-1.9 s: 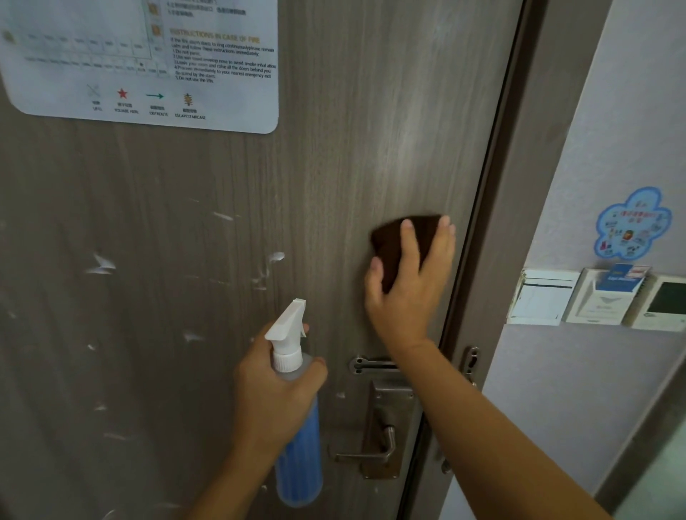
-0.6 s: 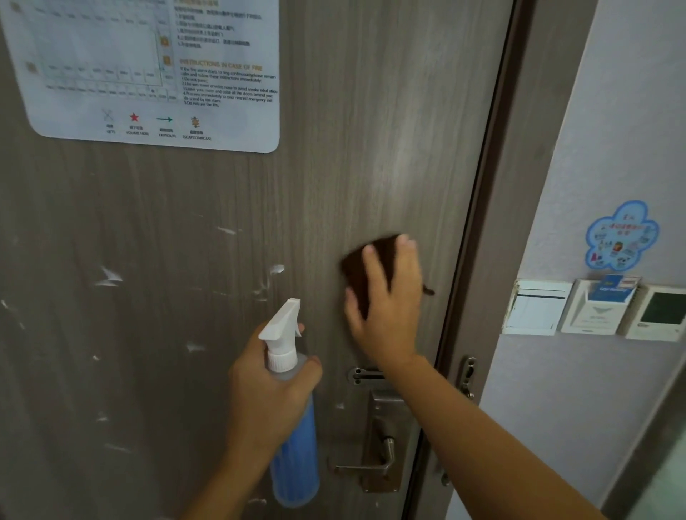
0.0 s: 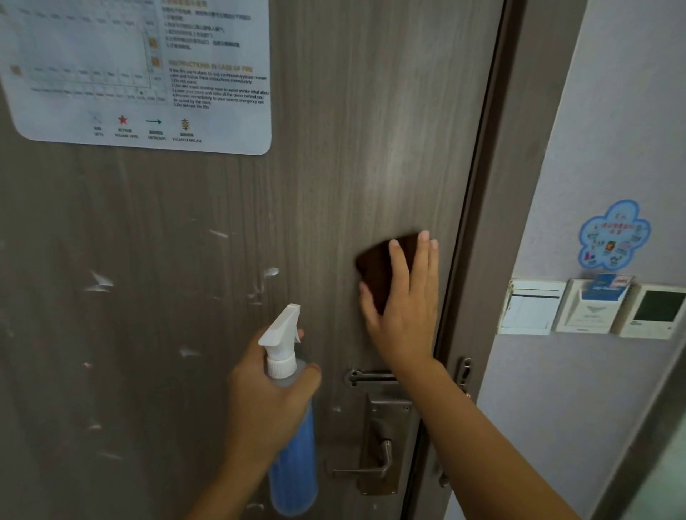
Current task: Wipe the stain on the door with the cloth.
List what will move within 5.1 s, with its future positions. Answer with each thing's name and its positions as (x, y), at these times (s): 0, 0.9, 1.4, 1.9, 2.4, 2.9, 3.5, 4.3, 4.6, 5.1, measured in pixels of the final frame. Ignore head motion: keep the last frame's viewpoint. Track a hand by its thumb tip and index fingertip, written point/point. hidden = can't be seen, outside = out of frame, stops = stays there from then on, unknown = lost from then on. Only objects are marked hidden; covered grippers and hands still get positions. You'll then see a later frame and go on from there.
brown cloth: (386, 270) (428, 283) (429, 300) (399, 283) (391, 279) (406, 284) (410, 259) (375, 273) (366, 345) (391, 331)
spray bottle with blue liquid: (289, 416) (300, 428) (298, 430) (293, 432) (286, 438) (283, 419) (277, 409) (277, 409) (274, 417) (255, 425)
left hand: (313, 367)/(302, 342) (326, 381)/(313, 352) (320, 383)/(310, 357) (315, 384)/(304, 361) (311, 389)/(296, 363) (306, 368)/(294, 349) (301, 362)/(290, 342) (298, 358)/(283, 333) (296, 366)/(283, 343) (282, 372)/(267, 352)
right hand: (363, 280)/(399, 241) (415, 276)/(437, 258) (429, 291)/(429, 278) (399, 283)/(430, 244) (372, 290)/(398, 252) (393, 295)/(404, 263) (405, 269)/(422, 237) (371, 290)/(356, 260) (365, 377)/(334, 359) (389, 355)/(358, 335)

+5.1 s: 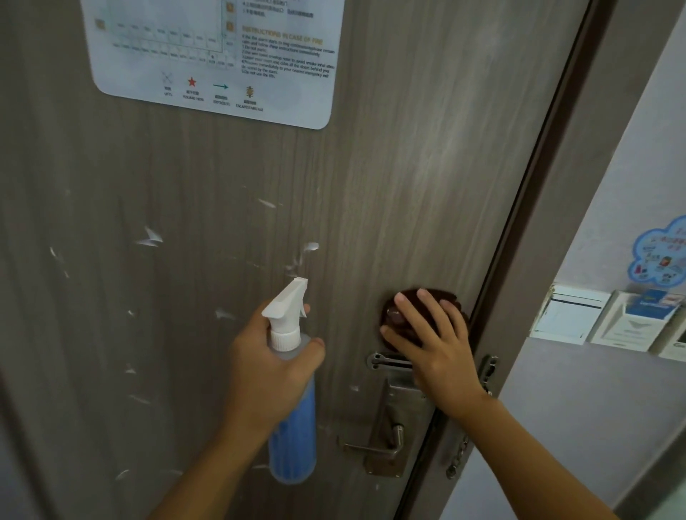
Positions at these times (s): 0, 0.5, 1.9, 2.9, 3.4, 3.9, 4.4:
brown cloth: (420, 319) (381, 301) (399, 193) (415, 178) (419, 181) (405, 186) (387, 213)
spray bottle with blue liquid: (290, 386) (303, 380) (270, 280) (231, 329) (220, 319) (184, 295) (178, 322)
left hand: (319, 341)/(307, 320) (329, 339)/(323, 317) (310, 240)/(298, 208) (278, 282)/(271, 258) (261, 274)/(255, 246) (236, 258)/(239, 225) (229, 296)/(231, 268)
right hand: (414, 343)/(387, 320) (380, 316)/(366, 285) (383, 212)/(392, 171) (393, 190)/(421, 151) (391, 194)/(417, 154) (385, 193)/(413, 160) (374, 221)/(397, 184)

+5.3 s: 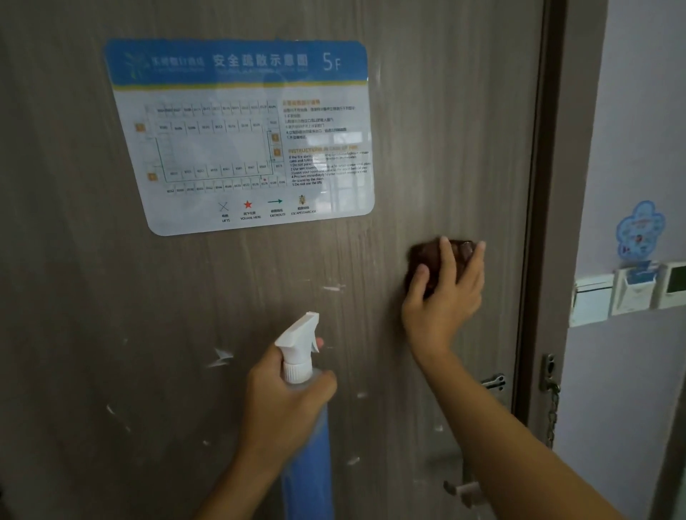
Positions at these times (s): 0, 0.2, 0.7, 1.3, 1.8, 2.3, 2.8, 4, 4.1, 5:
brown cloth: (437, 266) (371, 302) (417, 269) (387, 249) (350, 253) (384, 255) (338, 272) (311, 333) (362, 308) (252, 269)
spray bottle with blue liquid: (304, 422) (311, 420) (297, 420) (273, 421) (262, 430) (237, 446) (246, 435) (211, 453) (204, 454) (175, 406)
left hand: (329, 380)/(325, 344) (336, 372)/(326, 340) (318, 372)/(311, 339) (291, 370)/(285, 338) (281, 374)/(272, 346) (256, 388)/(249, 354) (267, 381)/(256, 353) (236, 397)/(231, 359) (231, 396)/(225, 363) (197, 345)/(182, 309)
right hand: (421, 267)/(443, 240) (358, 315)/(365, 281) (402, 264)/(429, 240) (373, 250)/(394, 222) (337, 257)/(353, 227) (372, 256)/(387, 229) (332, 279)/(335, 250) (311, 341)/(311, 310) (351, 311)/(368, 281) (243, 280)/(237, 243)

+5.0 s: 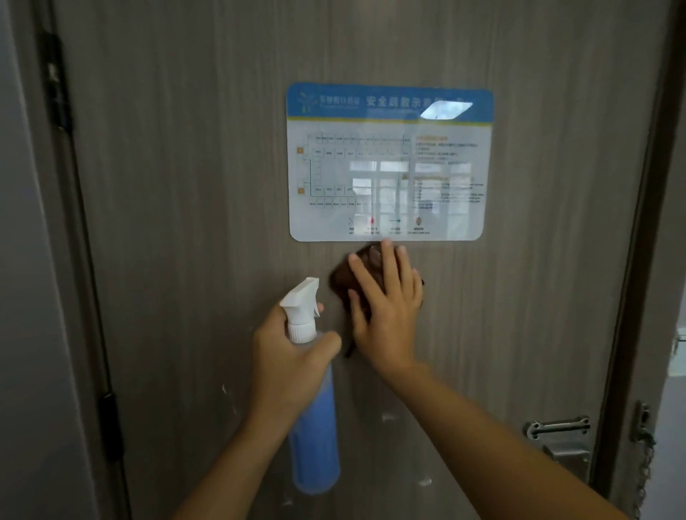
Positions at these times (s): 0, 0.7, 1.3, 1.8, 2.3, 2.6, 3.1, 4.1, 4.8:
brown cloth: (368, 279) (391, 275) (324, 280) (306, 275) (294, 278) (330, 270) (307, 272) (269, 298) (240, 293)
spray bottle with blue liquid: (312, 390) (298, 377) (270, 389) (236, 368) (201, 375) (177, 419) (177, 478) (162, 497) (154, 499)
left hand: (330, 339)/(321, 306) (326, 330)/(318, 310) (293, 339)/(284, 315) (261, 321)/(246, 286) (227, 321)/(209, 298) (207, 364)/(194, 339) (216, 416)/(205, 381) (196, 432)/(184, 397) (186, 435)/(176, 400)
right hand: (358, 288)/(359, 254) (385, 288)/(391, 251) (314, 292)/(310, 258) (293, 288)/(289, 254) (285, 292)/(278, 255) (318, 279)/(320, 244) (296, 283)/(285, 250) (260, 309)/(250, 283) (227, 303)/(221, 277)

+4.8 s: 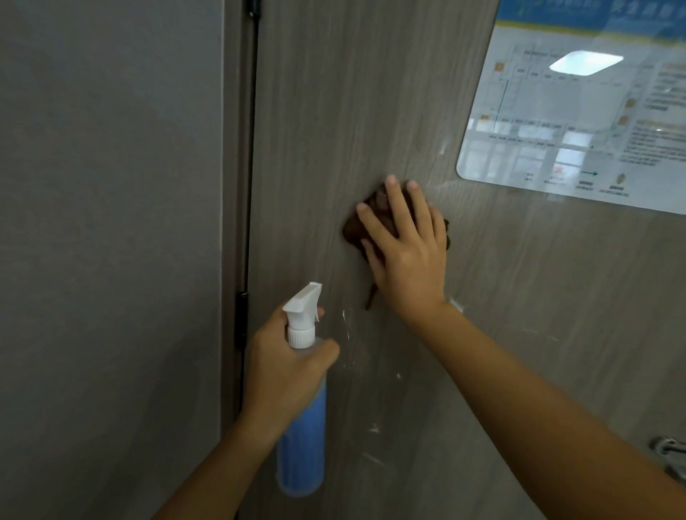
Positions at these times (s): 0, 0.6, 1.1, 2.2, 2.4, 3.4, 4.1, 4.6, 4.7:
brown cloth: (387, 223) (384, 252) (368, 330) (575, 292) (621, 307) outside (638, 339) (565, 321) (526, 310)
spray bottle with blue liquid: (301, 392) (298, 416) (287, 424) (396, 412) (425, 417) (558, 454) (479, 427) (427, 424) (420, 420)
left hand: (327, 346)/(323, 312) (327, 367)/(322, 336) (315, 371)/(309, 339) (418, 371)/(419, 341) (447, 378)/(450, 352) (576, 412)/(580, 379) (487, 385)/(488, 356) (438, 384)/(434, 368) (431, 381)/(427, 366)
right hand: (372, 231)/(372, 202) (367, 263)/(365, 234) (355, 334)/(336, 319) (560, 291)/(588, 260) (608, 307)/(636, 277) outside (621, 340)/(649, 312) (543, 317)/(585, 300) (505, 308)/(543, 289)

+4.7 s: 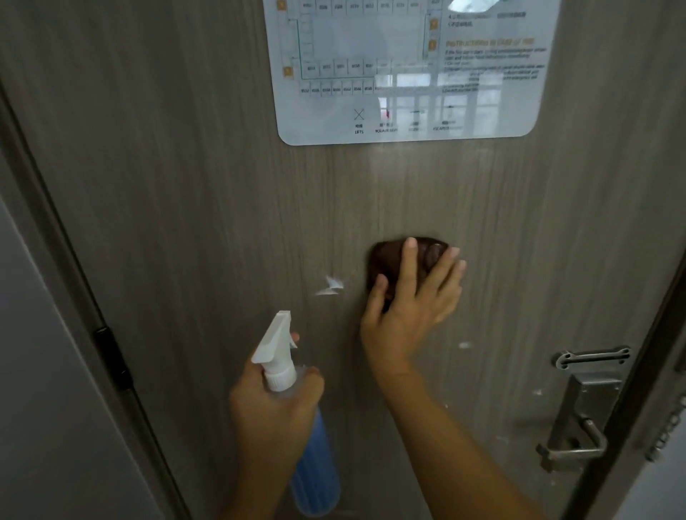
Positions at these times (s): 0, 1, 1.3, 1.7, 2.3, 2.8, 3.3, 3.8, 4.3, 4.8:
brown cloth: (403, 269) (315, 280) (372, 266) (453, 238) (393, 265) (450, 234) (299, 269) (265, 260) (205, 208) (206, 284)
spray bottle with blue liquid: (299, 418) (217, 400) (228, 394) (225, 404) (267, 413) (253, 424) (210, 430) (109, 465) (107, 461) (110, 477)
left hand: (314, 372)/(297, 359) (235, 351)/(217, 329) (245, 348)/(229, 335) (240, 353)/(224, 342) (287, 357)/(269, 346) (267, 366)/(249, 357) (228, 370)/(208, 360) (143, 397)/(104, 378) (137, 401)/(107, 390) (143, 410)/(110, 391)
right hand: (384, 272)/(413, 243) (293, 287)/(297, 257) (361, 276)/(364, 243) (430, 240)/(463, 211) (385, 283)/(381, 244) (420, 237)/(460, 210) (291, 276)/(285, 246) (245, 268)/(250, 231) (190, 221)/(177, 183) (204, 294)/(166, 285)

